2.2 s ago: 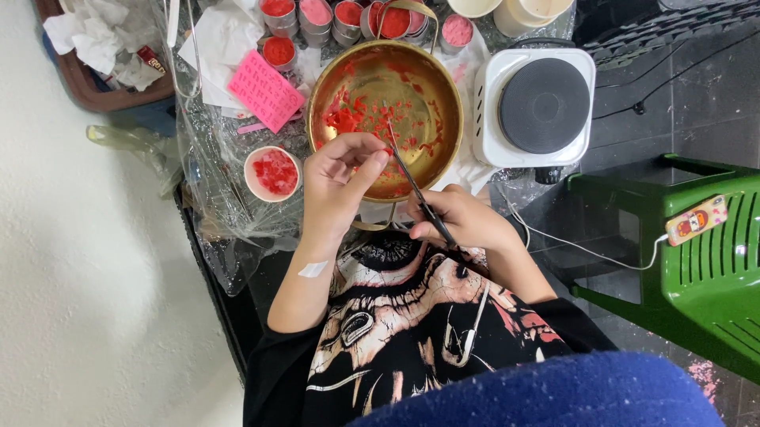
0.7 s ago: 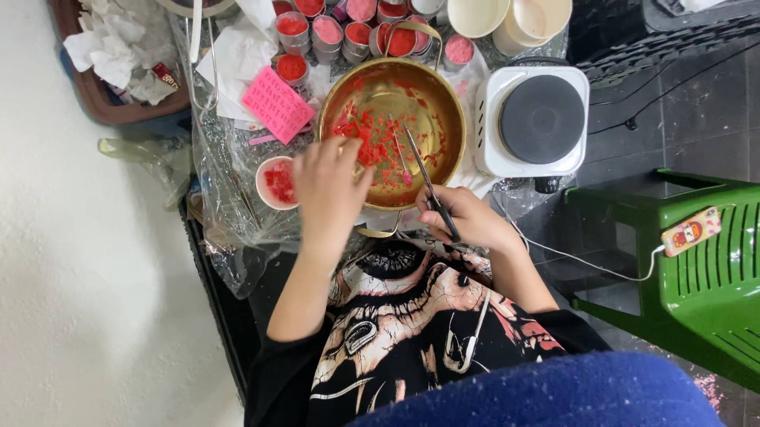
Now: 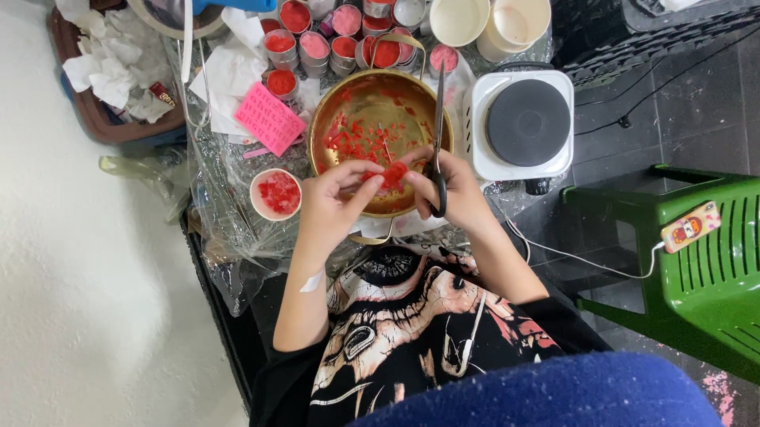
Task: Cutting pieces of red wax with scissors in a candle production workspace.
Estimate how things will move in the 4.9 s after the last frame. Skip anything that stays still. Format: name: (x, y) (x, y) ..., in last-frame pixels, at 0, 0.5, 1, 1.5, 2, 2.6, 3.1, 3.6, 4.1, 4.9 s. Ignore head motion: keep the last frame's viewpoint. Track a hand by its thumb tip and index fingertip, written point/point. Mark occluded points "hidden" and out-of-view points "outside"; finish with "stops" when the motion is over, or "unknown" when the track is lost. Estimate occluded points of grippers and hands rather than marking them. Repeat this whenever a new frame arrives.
black-handled scissors: (437, 146) (444, 147) (438, 143) (411, 203) (405, 212) (408, 212) (409, 215) (411, 215) (414, 216) (418, 216)
red wax piece: (389, 176) (384, 173) (367, 159) (367, 162) (373, 166) (373, 166) (369, 163) (373, 167) stops
left hand: (377, 181)/(379, 170) (383, 184)/(366, 153) (367, 176)/(362, 164) (360, 172)/(355, 156) (368, 175)/(363, 159) (370, 178)/(359, 156) (362, 173)/(360, 155) (365, 173)/(366, 157) (363, 175)/(359, 160) (364, 175)/(367, 161)
right hand: (407, 174)/(404, 167) (413, 167)/(414, 171) (413, 158)/(412, 148) (402, 242)/(397, 223) (398, 250)/(406, 235) (398, 247)/(412, 231) (406, 255)/(415, 236) (411, 255)/(418, 237) (409, 253)/(412, 235) (418, 255)/(430, 238)

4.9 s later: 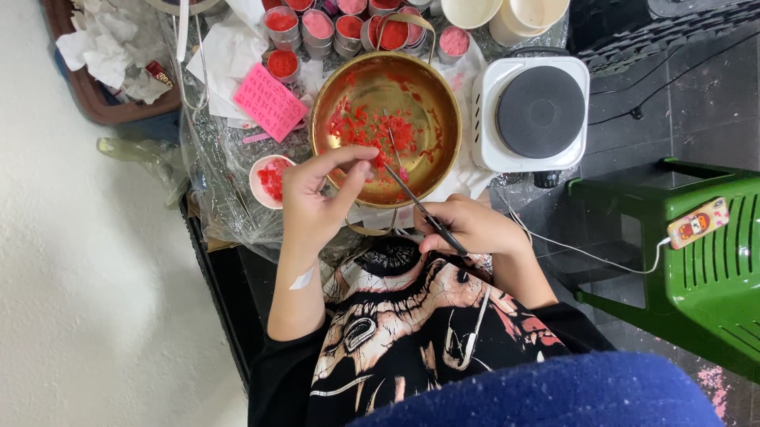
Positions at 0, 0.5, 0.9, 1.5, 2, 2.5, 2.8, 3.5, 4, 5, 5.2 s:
black-handled scissors: (423, 210) (423, 210) (423, 211) (425, 210) (427, 212) (428, 212) (429, 214) (448, 179) (440, 164) (389, 121) (394, 124)
left hand: (368, 168)/(371, 153) (379, 172)/(374, 154) (382, 173)/(377, 155) (375, 168)/(382, 153) (375, 169)/(383, 159) (376, 173)/(373, 156) (377, 173)/(373, 156) (381, 161)/(387, 145) (387, 152)/(384, 146) (380, 145)/(377, 127) (386, 149)/(387, 133)
right hand: (421, 250)/(434, 233) (414, 245)/(428, 229) (414, 245)/(427, 231) (426, 254)/(436, 237) (426, 253)/(437, 235) (427, 254)/(442, 236) (427, 254)/(442, 235) (427, 216)/(432, 208) (415, 196)/(427, 187) (408, 148)/(413, 116) (412, 148)/(413, 117)

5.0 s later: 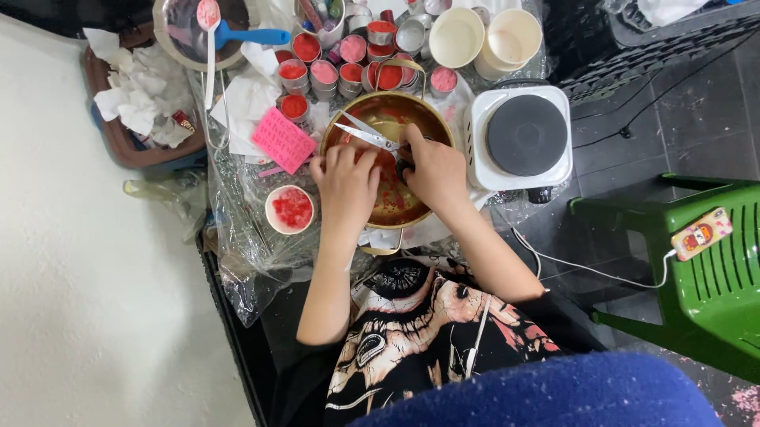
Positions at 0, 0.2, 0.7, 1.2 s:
black-handled scissors: (387, 145) (391, 147) (431, 139) (450, 143)
left hand: (380, 166)/(376, 150) (385, 169)/(386, 155) (383, 173)/(384, 165) (381, 181)/(382, 161)
right hand: (407, 169)/(409, 139) (409, 169)/(409, 140) (399, 177)/(419, 150) (407, 175)/(433, 151)

